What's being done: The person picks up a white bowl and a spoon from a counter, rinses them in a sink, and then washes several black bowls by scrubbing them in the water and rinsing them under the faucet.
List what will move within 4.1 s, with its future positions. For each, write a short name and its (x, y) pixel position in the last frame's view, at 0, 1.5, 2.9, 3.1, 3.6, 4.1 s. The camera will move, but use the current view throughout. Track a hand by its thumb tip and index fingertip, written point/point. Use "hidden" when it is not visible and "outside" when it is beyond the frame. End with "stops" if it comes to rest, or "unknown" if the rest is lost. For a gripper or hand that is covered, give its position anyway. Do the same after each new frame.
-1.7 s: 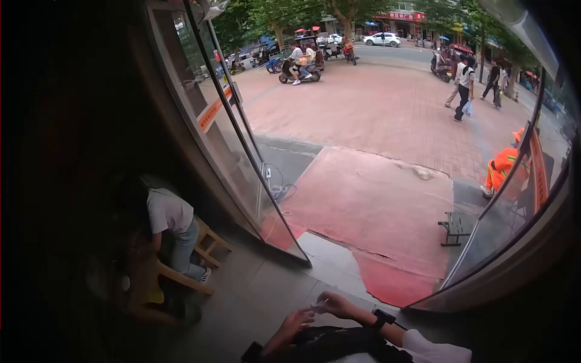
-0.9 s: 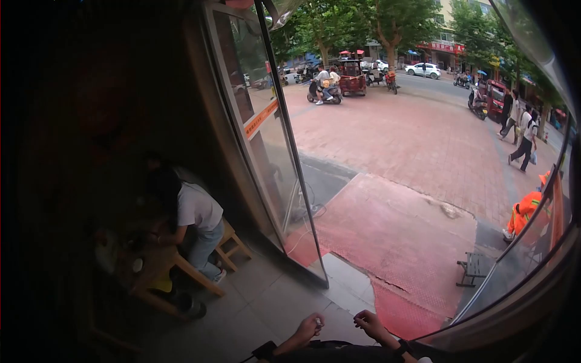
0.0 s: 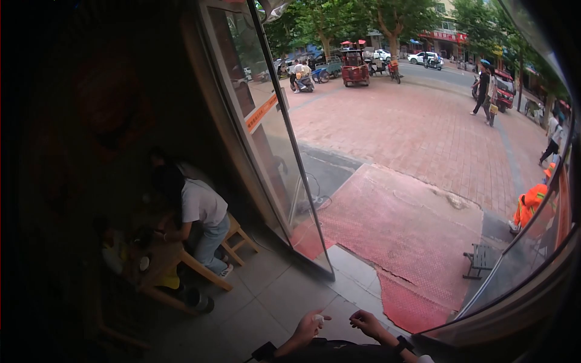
small white crumpled tissue: (320, 320) outside hidden hidden hidden hidden
left hand: (320, 320)/(323, 311) outside unknown
right hand: (352, 320)/(352, 320) (238, 354)/(240, 355) outside unknown

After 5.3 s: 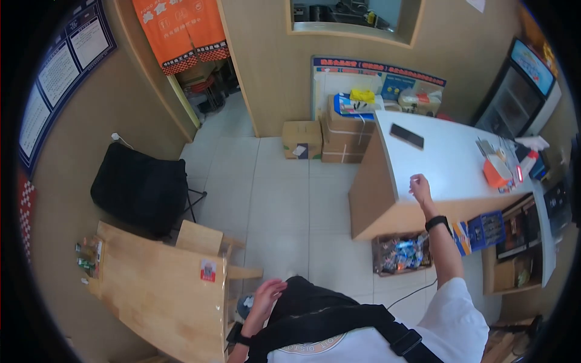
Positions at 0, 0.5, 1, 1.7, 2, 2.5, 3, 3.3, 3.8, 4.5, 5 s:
smartphone: (407, 136) (412, 143) (388, 117) (172, 88) (166, 81) (172, 55) (186, 38) (203, 31) (230, 20) (258, 11) (276, 15)
orange door curtain: (183, 32) (183, 32) (183, 32) (183, 32) (183, 32) (183, 32) (209, 43) (245, 36) stops
left hand: (276, 285)/(280, 280) (245, 154)/(250, 152) (243, 104)/(248, 104) (168, 87)/(174, 86) (164, 85)/(171, 83) (166, 57)/(175, 54) (181, 38)/(189, 37) (197, 32)/(205, 31) (226, 20)/(232, 20) (255, 9)/(259, 11) (275, 12)/(277, 16)
right hand: (410, 181)/(412, 179) (401, 127)/(415, 134) (378, 114)/(389, 116) (174, 88)/(176, 83) (167, 83)/(168, 76) (177, 54)/(176, 50) (215, 27)/(218, 24) (206, 29)/(208, 27) (232, 18)/(233, 17) (256, 9)/(259, 9) (272, 16)/(273, 17)

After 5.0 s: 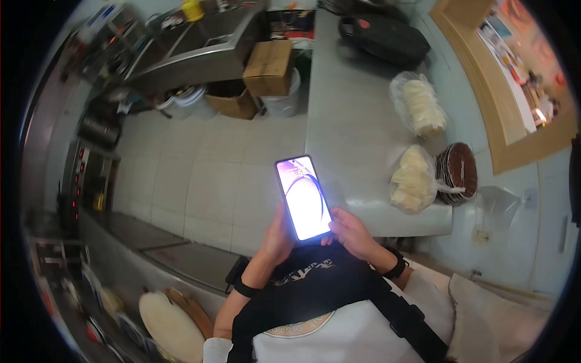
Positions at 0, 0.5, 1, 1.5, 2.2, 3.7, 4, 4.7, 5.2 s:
smartphone: (304, 198) (356, 164) (448, 103) (505, 129) hidden hidden hidden hidden hidden
left hand: (278, 202)/(305, 195) (230, 151)/(241, 152) (217, 106)/(223, 107) (237, 74)/(242, 74) (190, 80)/(195, 79) (132, 73)/(128, 73) (134, 63)/(133, 58) (127, 72)/(128, 70) (133, 70)/(134, 69)
right hand: (331, 221)/(322, 217) (356, 181)/(354, 180) (450, 124)/(445, 121) (494, 134)/(496, 132) (402, 41)/(406, 41) (153, 57)/(153, 57) (142, 60)/(142, 60) (144, 64)/(145, 64) (179, 67)/(182, 67)

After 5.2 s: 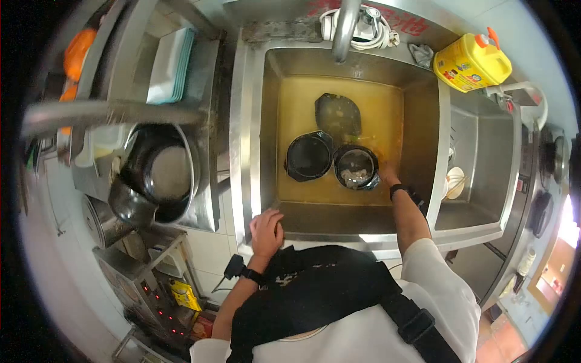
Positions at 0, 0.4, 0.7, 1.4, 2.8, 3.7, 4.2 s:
black bowl: (338, 116) (338, 116) (336, 116) (358, 102) (299, 160) hidden hidden
black bowl with scraps: (356, 167) (340, 175) stops
left hand: (278, 225)/(281, 218) (279, 225)/(282, 219) (278, 225)/(281, 221) (279, 225)/(281, 225) (273, 233)/(272, 232) (171, 268)/(171, 266) (104, 245)/(103, 240)
right hand: (377, 168)/(379, 165) (351, 172)/(350, 166) (352, 125)/(352, 127) (370, 121)/(373, 115) (349, 234)/(351, 228) (141, 255)/(131, 245) (118, 188)/(116, 181)

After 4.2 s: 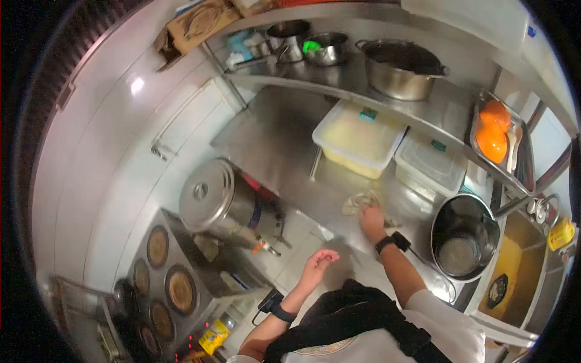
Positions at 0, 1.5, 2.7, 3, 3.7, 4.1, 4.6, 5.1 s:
beige cleaning rag: (365, 206) (387, 193) (459, 107) (395, 96) (418, 228) (392, 221) (415, 238) (415, 238)
left hand: (329, 259)/(336, 254) (300, 198)/(307, 200) (299, 198)/(305, 200) (310, 193)/(316, 195) (314, 213)/(320, 215) (335, 231)/(339, 236) (386, 299)/(390, 301) (432, 334)/(431, 337)
right hand: (359, 215)/(360, 206) (393, 203)/(399, 200) (454, 109)/(460, 108) (389, 112)/(392, 105) (408, 241)/(414, 234) (385, 229)/(385, 223) (405, 333)/(409, 325) (416, 359)/(419, 355)

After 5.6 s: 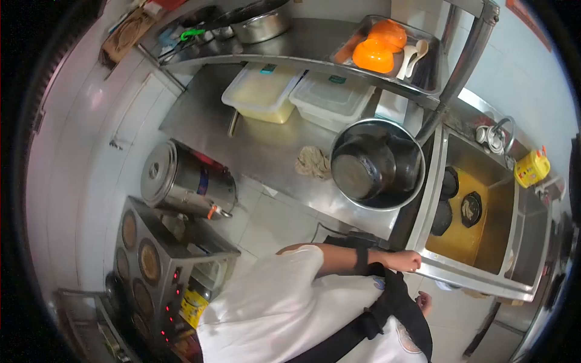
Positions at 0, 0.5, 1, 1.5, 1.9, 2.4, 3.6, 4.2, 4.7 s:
white bowl: (507, 260) (507, 260) (507, 260) (507, 260) (507, 260) (507, 260) (519, 252) (510, 239) (501, 229)
pair of wooden chopsticks: hidden hidden hidden (510, 261) (510, 261) (510, 261) (528, 254) (524, 228) (530, 215)
left hand: (415, 267)/(417, 268) (396, 273)/(400, 272) (434, 266)/(441, 262) (426, 226)/(432, 211) (428, 220)/(430, 204) (427, 221)/(425, 203) (494, 231)/(494, 228) (517, 237)/(513, 230) (505, 219)/(502, 218)
right hand: (418, 298)/(419, 294) (448, 278)/(447, 277) (446, 278)/(446, 275) (454, 276)/(451, 274) (481, 272)/(480, 268) (520, 247)/(519, 244) (524, 261)/(523, 260) (520, 242)/(519, 239) (529, 212)/(525, 213)

